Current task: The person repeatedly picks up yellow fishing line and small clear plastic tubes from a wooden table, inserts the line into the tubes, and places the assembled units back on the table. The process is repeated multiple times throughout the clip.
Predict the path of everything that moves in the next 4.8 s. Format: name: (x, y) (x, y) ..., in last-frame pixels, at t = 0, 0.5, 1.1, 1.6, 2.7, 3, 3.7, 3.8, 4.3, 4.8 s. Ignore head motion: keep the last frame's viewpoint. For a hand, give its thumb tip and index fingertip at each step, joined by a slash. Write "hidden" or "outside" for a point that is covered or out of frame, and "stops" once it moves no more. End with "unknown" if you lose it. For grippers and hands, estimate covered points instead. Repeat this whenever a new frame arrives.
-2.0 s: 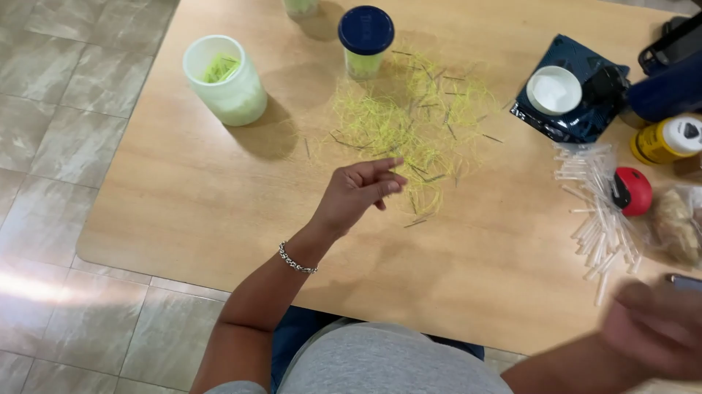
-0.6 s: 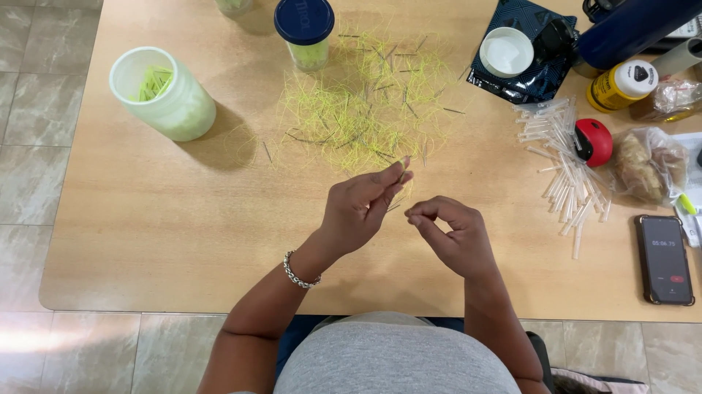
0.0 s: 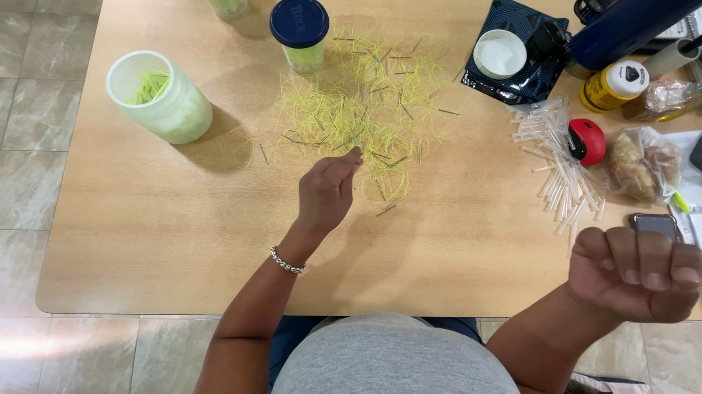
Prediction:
yellow fishing line with metal piece: (360, 156) (415, 210) (420, 211) (403, 180) (436, 222) (438, 218) (457, 209) (464, 212) (472, 206) (443, 233)
left hand: (353, 168)/(362, 150) (413, 224)/(421, 202) (413, 227)/(426, 205) (408, 203)/(407, 170) (428, 232)/(439, 212) (431, 238)/(444, 214) (455, 219)/(471, 214) (462, 222)/(479, 219) (456, 218)/(470, 202) (437, 249)/(456, 206)
right hand: (665, 277)/(669, 273) (435, 205)/(428, 192) (427, 211)/(423, 204) (415, 222)/(409, 221) (455, 207)/(454, 205) (452, 207)/(449, 204) (454, 212)/(448, 230) (461, 214)/(455, 233) (499, 222)/(493, 217) (453, 254)/(452, 246)

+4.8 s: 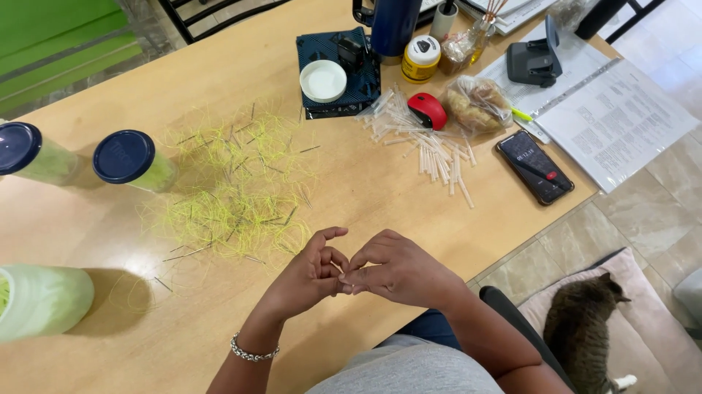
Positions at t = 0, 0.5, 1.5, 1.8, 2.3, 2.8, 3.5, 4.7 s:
yellow fishing line with metal piece: (340, 270) (355, 257) (357, 250) hidden hidden hidden (418, 191) (329, 273)
left hand: (347, 284)/(345, 236) (365, 269)/(350, 227) (351, 249)/(353, 252) (354, 253)/(357, 259) (386, 225)/(387, 224) (409, 193)/(407, 196) (382, 158)/(378, 154) (313, 284)/(316, 272)
right hand: (350, 288)/(347, 281) (362, 258)/(359, 256) (362, 249)/(359, 244) (349, 254)/(337, 239) (388, 228)/(385, 224) (416, 192)/(416, 192) (420, 188)/(419, 190) (333, 270)/(332, 271)

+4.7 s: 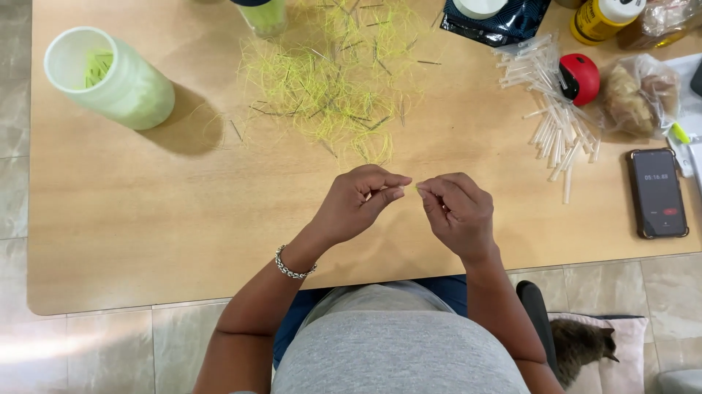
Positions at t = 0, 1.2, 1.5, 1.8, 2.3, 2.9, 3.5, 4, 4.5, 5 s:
yellow fishing line with metal piece: (418, 187) (412, 190) (413, 193) (411, 198) (417, 202) (417, 207) (418, 200) (412, 190) (367, 173) hidden
small clear plastic tube: (408, 184) (409, 190) (410, 193) (409, 198) (414, 202) (415, 206) (417, 200) (411, 190) (367, 173) hidden
left hand: (399, 190)/(408, 179) (408, 190)/(411, 188) (405, 193)/(408, 191) (404, 197)/(410, 196) (405, 206)/(408, 204) (413, 210)/(413, 209) (416, 202)/(417, 200) (404, 197)/(417, 183) (355, 173)/(365, 166) (118, 41)/(104, 55)
right hand: (424, 186)/(422, 187) (424, 186)/(422, 190) (417, 191)/(416, 188) (409, 198)/(408, 187) (415, 213)/(416, 184) (415, 212)/(415, 200) (420, 198)/(420, 196) (418, 186)/(424, 182) (392, 185)/(384, 182) (395, 189)/(387, 183)

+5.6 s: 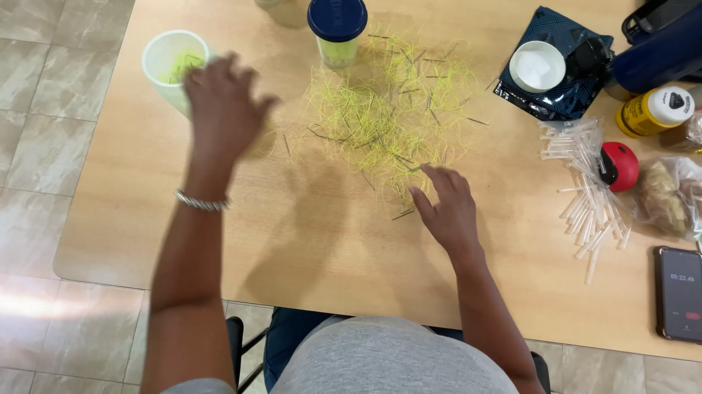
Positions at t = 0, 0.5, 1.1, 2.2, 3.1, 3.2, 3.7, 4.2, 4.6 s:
yellow fishing line with metal piece: (408, 166) (394, 177) (394, 176) (508, 216) (413, 205) (410, 201) (368, 169) (353, 141) (446, 208)
left hand: (279, 97)/(250, 79) (397, 213)/(396, 167) (390, 166)/(383, 167) (479, 258)/(488, 209) (407, 203)/(403, 214) (402, 199)/(402, 208) (352, 146)/(359, 152) (339, 132)/(341, 133) (441, 212)/(441, 214)
right hand: (415, 190)/(423, 169) (380, 197)/(379, 193) (657, 261)/outside (513, 256)/(508, 251) outside outside (597, 257)/(600, 251) (674, 270)/(688, 267) (452, 217)/(454, 205)

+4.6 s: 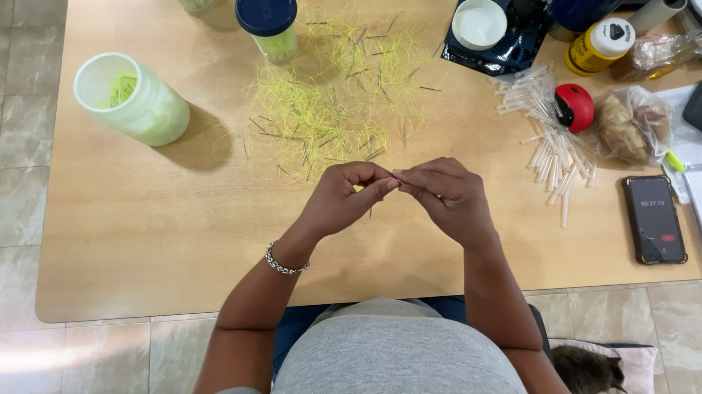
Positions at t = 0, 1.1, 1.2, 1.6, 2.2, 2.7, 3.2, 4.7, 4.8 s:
yellow fishing line with metal piece: (396, 177) (385, 179) (384, 180) (398, 170) (373, 163) (419, 204) (419, 206) (368, 151) (374, 159)
left hand: (392, 183)/(394, 185) (384, 173)/(384, 151) (384, 174)/(384, 151) (379, 173)/(399, 165) (376, 170)/(377, 150) (414, 215)/(424, 194) (412, 222)/(427, 200) (368, 165)/(368, 139) (381, 174)/(381, 148)
right hand: (404, 185)/(402, 173) (395, 187)/(389, 183) (395, 187)/(389, 184) (433, 210)/(423, 218) outside (446, 191)/(436, 184) (430, 196)/(429, 194) (674, 312)/(696, 302) (579, 271)/(599, 259)

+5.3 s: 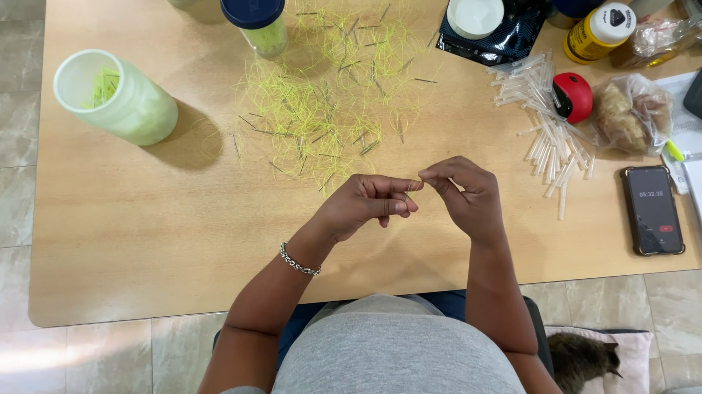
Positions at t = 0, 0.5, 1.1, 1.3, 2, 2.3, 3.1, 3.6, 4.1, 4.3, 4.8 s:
yellow fishing line with metal piece: (415, 187) (397, 157) (393, 144) (377, 135) (412, 196) (414, 195) (423, 184) (403, 193) (415, 218) (419, 222) (415, 197)
left hand: (405, 208)/(416, 184) (403, 175)/(404, 144) (377, 157)/(395, 145) (370, 151)/(379, 130) (405, 210)/(419, 188) (408, 212)/(420, 190) (415, 201)/(425, 187) (406, 206)/(412, 182) (410, 237)/(425, 211) (413, 242)/(428, 213) (407, 210)/(421, 199)
right hand: (426, 176)/(424, 175) (410, 181)/(406, 178) (504, 209)/(496, 213) (665, 259)/(655, 253) (440, 223)/(438, 184) (438, 198)/(437, 188) (427, 225)/(423, 225) (525, 229)/(514, 216) (436, 204)/(432, 200) (432, 207)/(429, 203) (422, 217)/(418, 220)

